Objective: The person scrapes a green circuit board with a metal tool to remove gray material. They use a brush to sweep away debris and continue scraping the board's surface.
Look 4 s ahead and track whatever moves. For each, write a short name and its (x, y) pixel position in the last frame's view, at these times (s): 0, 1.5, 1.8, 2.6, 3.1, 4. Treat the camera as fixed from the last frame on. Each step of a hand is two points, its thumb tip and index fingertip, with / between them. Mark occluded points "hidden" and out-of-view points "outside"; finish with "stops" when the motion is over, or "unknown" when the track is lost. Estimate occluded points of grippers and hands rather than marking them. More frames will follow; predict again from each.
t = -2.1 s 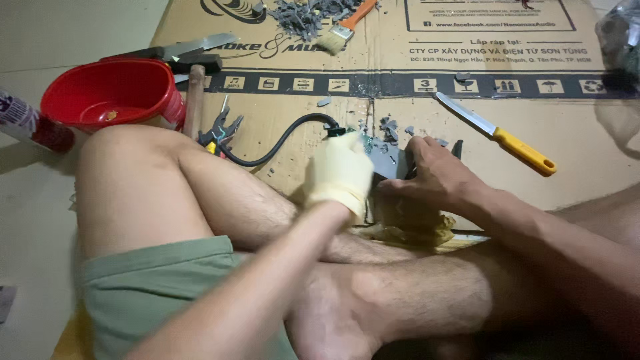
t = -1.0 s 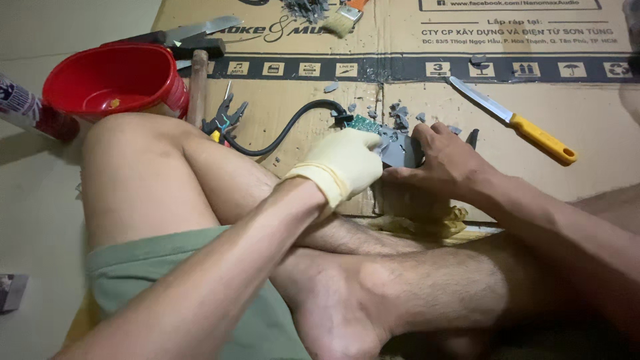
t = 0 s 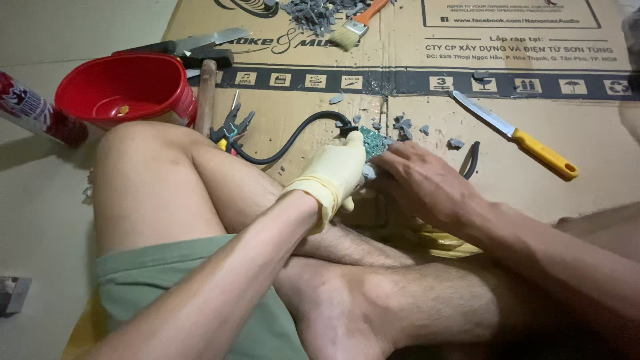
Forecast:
green circuit board in gray potting with black cables: (380, 147) (386, 156) (387, 155) (393, 150) (392, 157) (391, 155)
thin metal scraping tool: (368, 170) (381, 162) (382, 163) hidden hidden hidden
left hand: (362, 129)/(362, 175) (370, 179)/(372, 184) (374, 174)/(384, 176) (377, 163)/(378, 166) (372, 158)/(376, 174) (366, 162)/(369, 166)
right hand: (385, 181)/(377, 172) (397, 187)/(415, 159) (399, 187)/(417, 159) (398, 191)/(418, 160) (396, 190)/(414, 159) (393, 188)/(412, 158)

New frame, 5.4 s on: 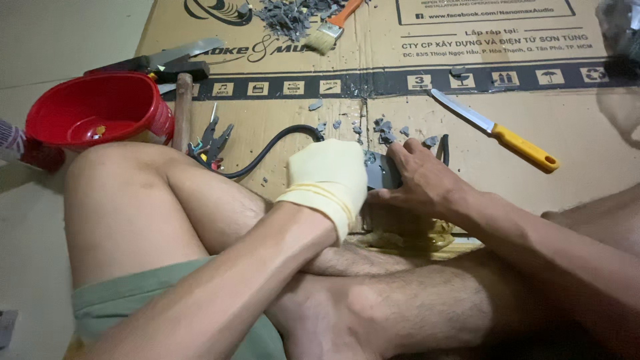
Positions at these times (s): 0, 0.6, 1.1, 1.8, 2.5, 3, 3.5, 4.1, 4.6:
green circuit board in gray potting with black cables: (375, 168) (373, 164) (375, 151) (378, 153) (380, 150) (380, 147) (380, 150) (376, 146) (367, 142)
thin metal scraping tool: hidden hidden (351, 157) (360, 159) (369, 161) (369, 160) (367, 162) (365, 164) (359, 165)
left hand: (349, 170)/(348, 175) (348, 173)/(354, 181) (345, 163)/(351, 168) (372, 186)/(361, 191) (357, 176)/(363, 191) (365, 180)/(368, 189) (351, 178)/(354, 181) (364, 177)/(374, 182) (359, 178)/(371, 185)
right hand: (370, 196)/(389, 164) (379, 192)/(392, 163) (373, 174)/(406, 152) (369, 187)/(405, 156) (368, 187)/(406, 160) (366, 183)/(408, 160) (368, 181)/(410, 159) (372, 162)/(398, 139) (372, 145)/(372, 144)

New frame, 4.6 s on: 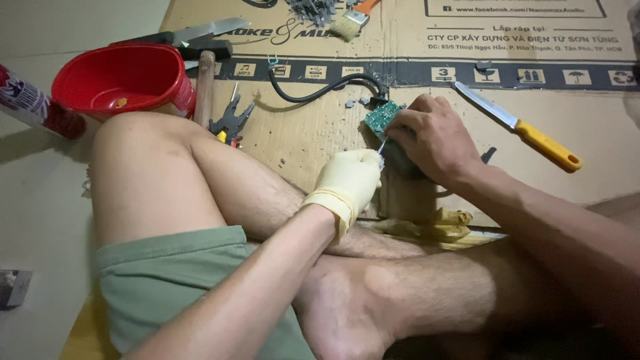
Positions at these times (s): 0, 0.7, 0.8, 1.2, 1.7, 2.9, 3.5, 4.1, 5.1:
green circuit board in gray potting with black cables: (389, 128) (401, 135) (402, 135) (399, 137) stops
thin metal scraping tool: (381, 149) (364, 130) (362, 127) (378, 136) (378, 137) (366, 140) (356, 134) (358, 132) (385, 150)
left hand: (381, 162)/(391, 170) (369, 148)/(377, 155) (361, 141)/(370, 149) (363, 142)/(377, 148) (375, 142)/(379, 154) (362, 143)/(365, 155) (351, 143)/(356, 152) (346, 139)/(350, 148) (370, 161)/(370, 171)
right hand: (394, 132)/(394, 131) (405, 149)/(424, 147) (394, 160)/(427, 146) (396, 171)/(426, 144) (404, 174)/(430, 141) (405, 174)/(430, 142) (401, 173)/(431, 143) (401, 172)/(431, 142) (396, 169)/(425, 141)

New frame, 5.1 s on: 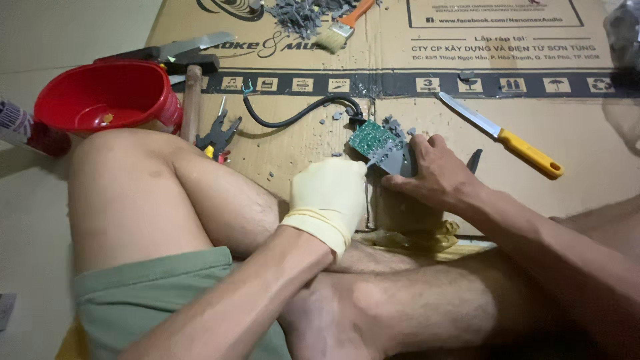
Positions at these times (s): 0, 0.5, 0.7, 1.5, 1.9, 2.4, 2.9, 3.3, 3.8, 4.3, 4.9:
thin metal scraping tool: (371, 163) (368, 164) (375, 167) hidden hidden (381, 152) (374, 149) (359, 156) (358, 158) (372, 158) (377, 157)
left hand: (356, 174)/(357, 184) (363, 180)/(370, 193) (369, 176)/(372, 180) (379, 155)/(376, 161) (380, 173)/(382, 180) (375, 159)/(370, 169) (361, 158)/(365, 164) (355, 163)/(355, 170) (352, 165)/(352, 173) (365, 160)/(365, 172) (364, 167)/(368, 172)
right hand: (383, 180)/(411, 151) (383, 180)/(411, 149) (381, 180)/(412, 150) (390, 180)/(411, 151) (389, 180)/(411, 149) (384, 180)/(412, 152) (378, 167)/(412, 149) (374, 142)/(401, 135) (408, 120)/(410, 131) (384, 172)/(413, 164) (387, 183)/(413, 156)

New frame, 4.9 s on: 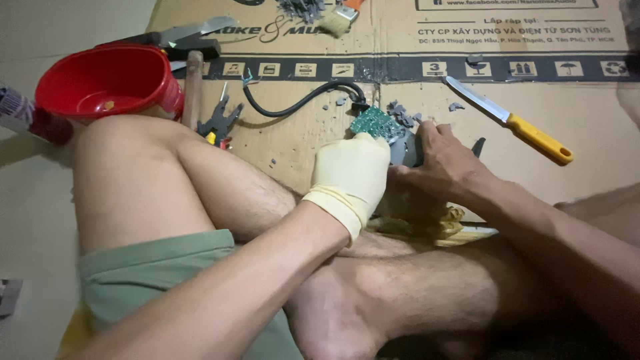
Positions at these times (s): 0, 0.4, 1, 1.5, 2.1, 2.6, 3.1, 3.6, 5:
thin metal scraping tool: (381, 142) (385, 141) (381, 146) (385, 142) (390, 138) (383, 140) (376, 142) (377, 160) (384, 153)
left hand: (368, 152)/(372, 158) (371, 151)/(374, 161) (371, 147)/(370, 161) (385, 140)/(383, 153) (374, 147)/(378, 158) (380, 146)/(382, 155) (369, 147)/(373, 156) (364, 163)/(379, 165) (377, 164)/(380, 165)
right hand: (392, 169)/(419, 142) (388, 169)/(418, 141) (384, 170)/(416, 143) (383, 175)/(416, 144) (393, 170)/(417, 143) (389, 172)/(419, 145) (395, 139)/(408, 136) (383, 172)/(417, 145) (384, 164)/(417, 143)

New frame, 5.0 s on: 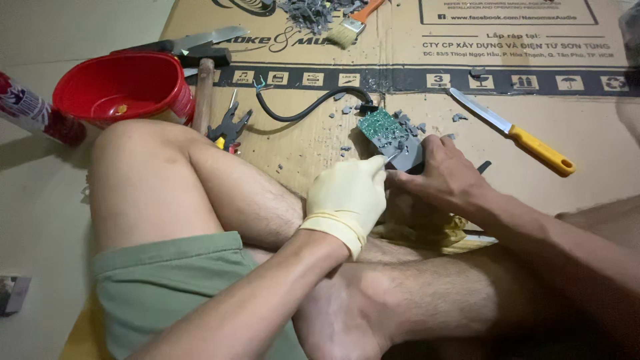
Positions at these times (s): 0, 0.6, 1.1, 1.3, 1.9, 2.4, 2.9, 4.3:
green circuit board in gray potting with black cables: (393, 141) (390, 141) (392, 141) (390, 140) (384, 150) (379, 150) (375, 146) (378, 139)
thin metal scraping tool: (389, 160) (376, 156) (375, 160) (370, 166) (366, 155) (359, 162) hidden (358, 148)
left hand: (382, 171)/(385, 172) (367, 162)/(374, 156) (369, 172)/(373, 153) (376, 170)/(375, 154) (359, 165)/(372, 155) (354, 173)/(369, 168) (357, 170)/(360, 174) (361, 166)/(365, 164)
right hand: (389, 171)/(421, 152) (405, 140)/(412, 136) (422, 135)/(438, 130) (389, 173)/(418, 151) (372, 181)/(414, 163) (362, 184)/(405, 175) (366, 178)/(393, 169) (364, 167)/(392, 168)

